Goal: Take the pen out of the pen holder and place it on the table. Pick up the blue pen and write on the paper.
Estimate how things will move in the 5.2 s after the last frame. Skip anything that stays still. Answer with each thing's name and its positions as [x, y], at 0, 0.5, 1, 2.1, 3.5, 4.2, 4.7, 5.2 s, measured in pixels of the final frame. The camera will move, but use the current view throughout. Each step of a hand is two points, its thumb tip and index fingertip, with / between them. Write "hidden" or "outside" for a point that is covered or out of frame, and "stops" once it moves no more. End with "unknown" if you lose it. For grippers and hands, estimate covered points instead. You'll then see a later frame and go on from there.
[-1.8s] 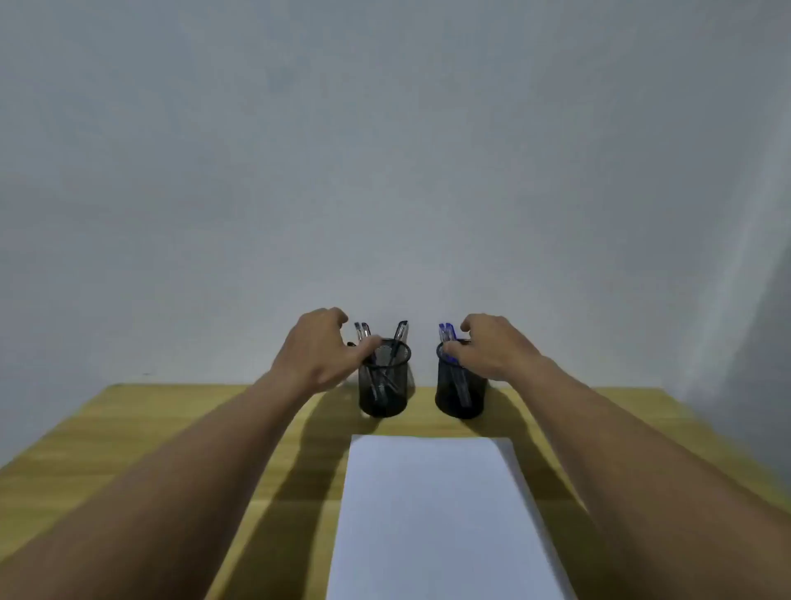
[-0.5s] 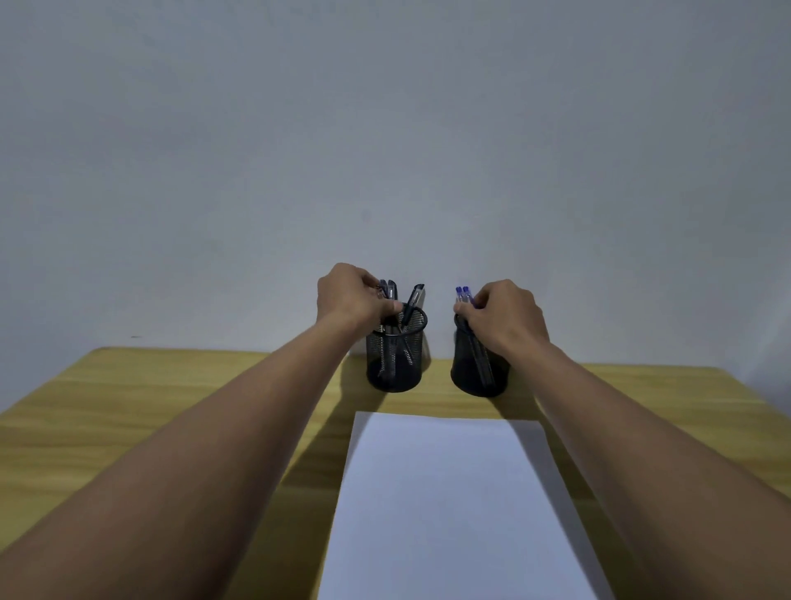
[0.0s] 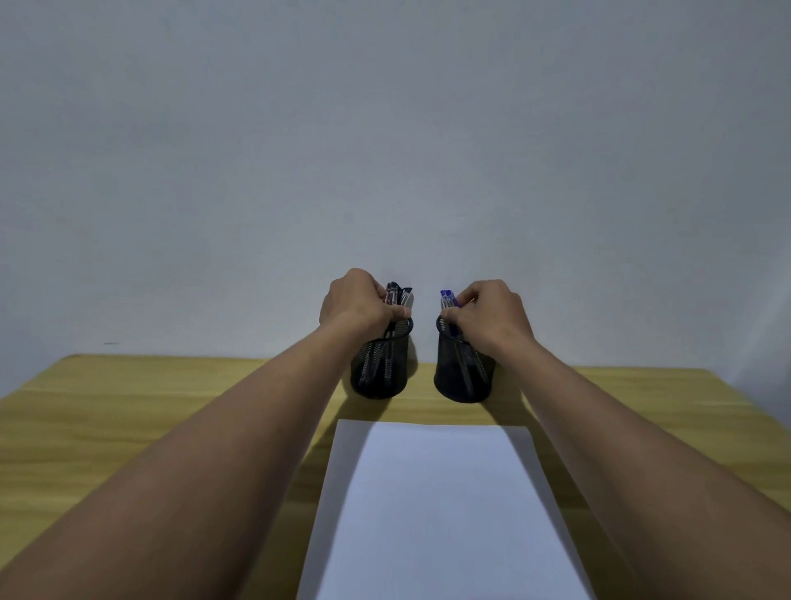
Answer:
blue pen: [466, 340] [460, 326] [468, 313] [359, 294] [174, 552] [216, 480] [303, 375] [418, 362]
blue pen: [459, 341] [453, 326] [461, 312] [330, 299] outside stops
bunch of black pens: [388, 332] [388, 327] [391, 321] [229, 323] [53, 531] stops
black pen: hidden hidden hidden [270, 316] [110, 505] stops
blue pen cap: hidden hidden hidden [372, 223] [156, 501] [176, 473] [257, 385] [345, 377]
blue pen cap: hidden hidden hidden [345, 223] [71, 547] stops
left hand: [413, 310]/[385, 307] [404, 316]/[392, 312] [408, 311]/[393, 305] [262, 278]/[258, 279] [169, 453]/[183, 436] [201, 443]/[213, 444] [262, 374]/[280, 372] [333, 375]/[341, 390]
right hand: [442, 312]/[451, 314] [448, 300]/[455, 306] [457, 287]/[458, 288] [356, 249]/[362, 246] [160, 515]/[201, 509] [239, 474]/[240, 486] [319, 354]/[322, 360] [382, 351]/[372, 365]

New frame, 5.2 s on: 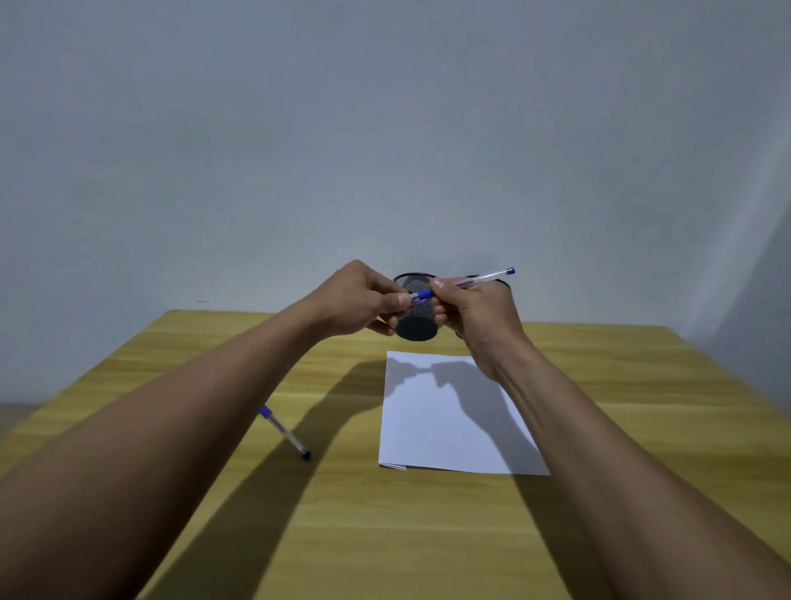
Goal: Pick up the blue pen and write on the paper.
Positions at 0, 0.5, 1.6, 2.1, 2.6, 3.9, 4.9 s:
blue pen: [461, 283] [476, 325] [443, 339] [436, 340] [435, 341] [474, 323] [486, 304]
blue pen cap: [412, 298] [390, 328] [412, 349] [412, 349] [412, 349] [412, 349] [430, 309]
left hand: [403, 298]/[406, 311] [377, 326]/[384, 329] [403, 388]/[394, 351] [404, 389]/[396, 350] [405, 390]/[395, 350] [400, 337]/[396, 338] [424, 312]/[427, 311]
right hand: [434, 283]/[429, 290] [452, 328]/[450, 333] [422, 342]/[423, 352] [412, 345]/[417, 353] [411, 344]/[415, 352] [454, 324]/[450, 330] [464, 300]/[464, 303]

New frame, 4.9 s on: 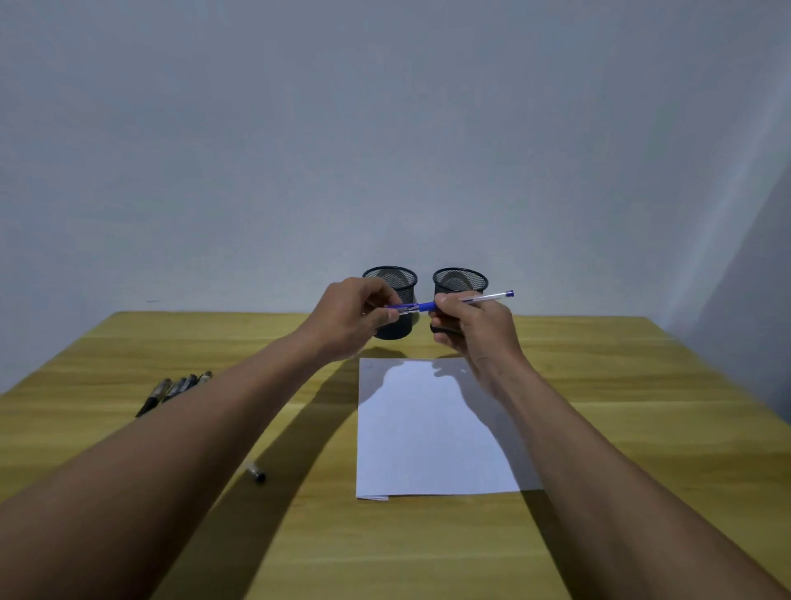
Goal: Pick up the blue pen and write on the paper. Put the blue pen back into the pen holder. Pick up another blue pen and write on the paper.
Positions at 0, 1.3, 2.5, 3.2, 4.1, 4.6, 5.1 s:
blue pen: [460, 302] [514, 275] [450, 291] stops
blue pen: [253, 470] [253, 470] [253, 470] [253, 470] [277, 379] [423, 315] [427, 309]
blue pen cap: [400, 308] [486, 235] [436, 264] stops
blue pen cap: [200, 411] [200, 411] [200, 411] [200, 411] [313, 357] [375, 327] [384, 312]
left hand: [393, 312]/[397, 311] [463, 302]/[446, 285] [448, 305]/[426, 286] [247, 431]/[218, 438] [224, 354]/[213, 336] [369, 317]/[370, 337] [376, 307]/[381, 320]
right hand: [436, 298]/[437, 301] [510, 263]/[504, 271] [466, 259]/[465, 246] [238, 407]/[203, 403] [291, 360]/[286, 364] [401, 314]/[394, 318] [396, 305]/[398, 306]

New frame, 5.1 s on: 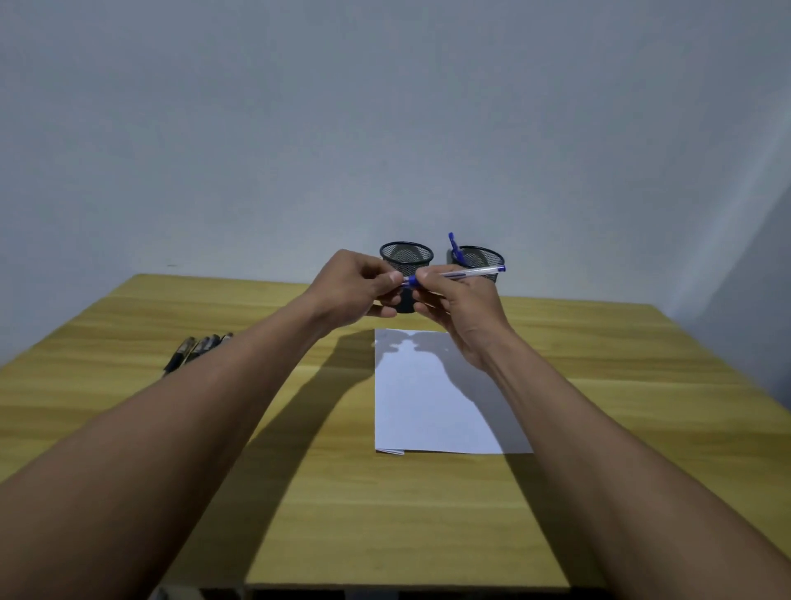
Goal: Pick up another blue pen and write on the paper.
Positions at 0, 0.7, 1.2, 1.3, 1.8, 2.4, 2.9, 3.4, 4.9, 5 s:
blue pen: [454, 275] [446, 282] [461, 295] [444, 305] [448, 312] [433, 323] [430, 327] [436, 325] [473, 293] [474, 292]
blue pen cap: [404, 282] [399, 291] [374, 309] [387, 307] [395, 319] [391, 321] [391, 321] [391, 321] [408, 301] [412, 301]
left hand: [397, 276]/[401, 289] [391, 284]/[394, 294] [361, 302]/[365, 308] [379, 301]/[384, 303] [384, 307]/[388, 305] [393, 369]/[383, 336] [393, 369]/[383, 335] [392, 369]/[383, 335] [399, 309]/[406, 300] [403, 307]/[410, 300]
right hand: [417, 275]/[419, 276] [414, 281]/[415, 286] [436, 294]/[435, 298] [415, 305]/[415, 312] [423, 311]/[420, 321] [407, 333]/[410, 341] [402, 340]/[412, 347] [412, 336]/[419, 345] [446, 293]/[449, 292] [447, 292]/[450, 292]

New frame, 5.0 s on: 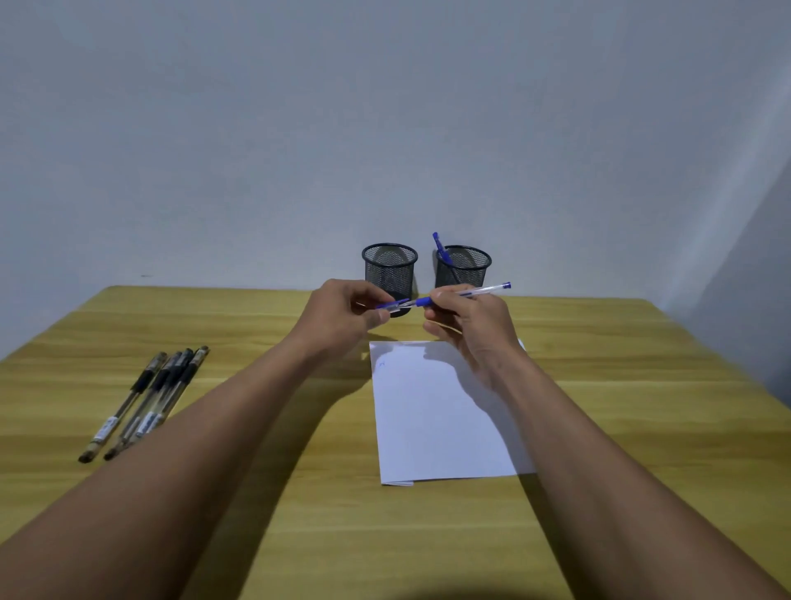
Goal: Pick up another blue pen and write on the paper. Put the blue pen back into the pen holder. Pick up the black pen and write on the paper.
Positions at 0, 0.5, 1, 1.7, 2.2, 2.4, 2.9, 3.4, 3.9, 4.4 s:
blue pen: [459, 294] [457, 291] [447, 274] [521, 220] [474, 240] [459, 270] stops
black pen: [177, 392] [177, 392] [177, 392] [177, 392] [177, 392] [177, 392] [177, 392] [177, 392] [177, 392] [199, 398]
blue pen cap: [394, 306] [409, 297] [401, 275] [511, 174] [482, 206] [450, 232] hidden hidden hidden hidden
left hand: [385, 313]/[391, 305] [397, 302]/[403, 296] [390, 281]/[396, 277] [464, 285]/[441, 270] [478, 296]/[445, 275] [476, 295]/[446, 276] [419, 286]/[402, 279] [200, 396]/[177, 376] [161, 421]/[156, 421] [166, 414]/[162, 414]
right hand: [430, 296]/[433, 295] [428, 289]/[429, 291] [439, 274]/[430, 274] [515, 217]/[514, 216] [476, 237]/[475, 236] [481, 233]/[482, 225] [439, 247]/[439, 225] [231, 365]/[219, 339] [203, 387]/[181, 381] [195, 390]/[193, 396]

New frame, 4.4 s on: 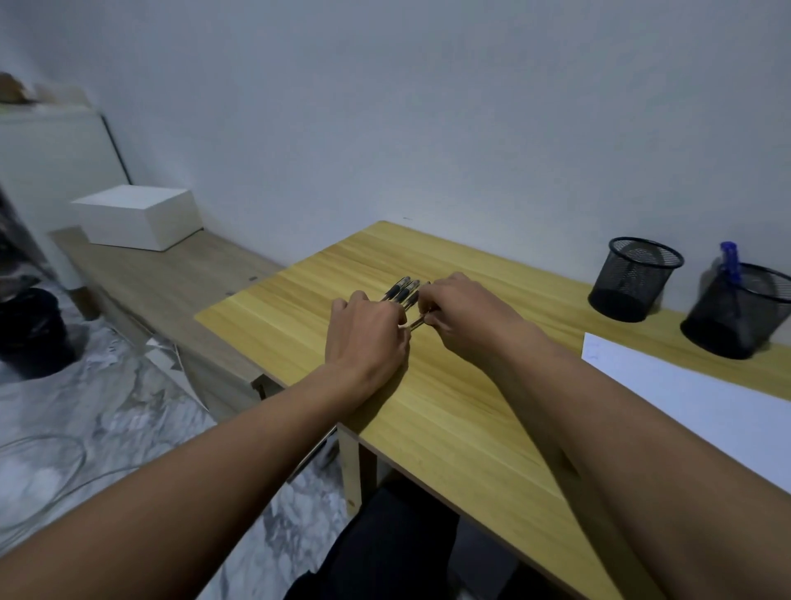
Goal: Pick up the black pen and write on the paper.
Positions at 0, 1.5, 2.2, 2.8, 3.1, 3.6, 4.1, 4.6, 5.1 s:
black pen: [419, 322] [709, 313] [710, 334] [669, 337] [654, 351] [654, 358] [656, 359] [669, 359] [715, 350]
black pen cap: hidden [636, 309] [599, 315] [600, 325] stops
left hand: [408, 318]/[403, 319] [627, 300]/[624, 309] [595, 304]/[602, 303] [579, 339]/[583, 317] [581, 380]/[583, 343] [583, 379]/[586, 337] [584, 379]/[587, 338] [584, 378]/[586, 337] [579, 331]/[573, 326]
right hand: [427, 312]/[425, 315] [658, 302]/[658, 306] [660, 325]/[654, 331] [638, 327]/[627, 335] [607, 352]/[610, 367] [608, 355]/[615, 370] [613, 357]/[620, 372] [628, 361]/[630, 375] [664, 336]/[662, 345]

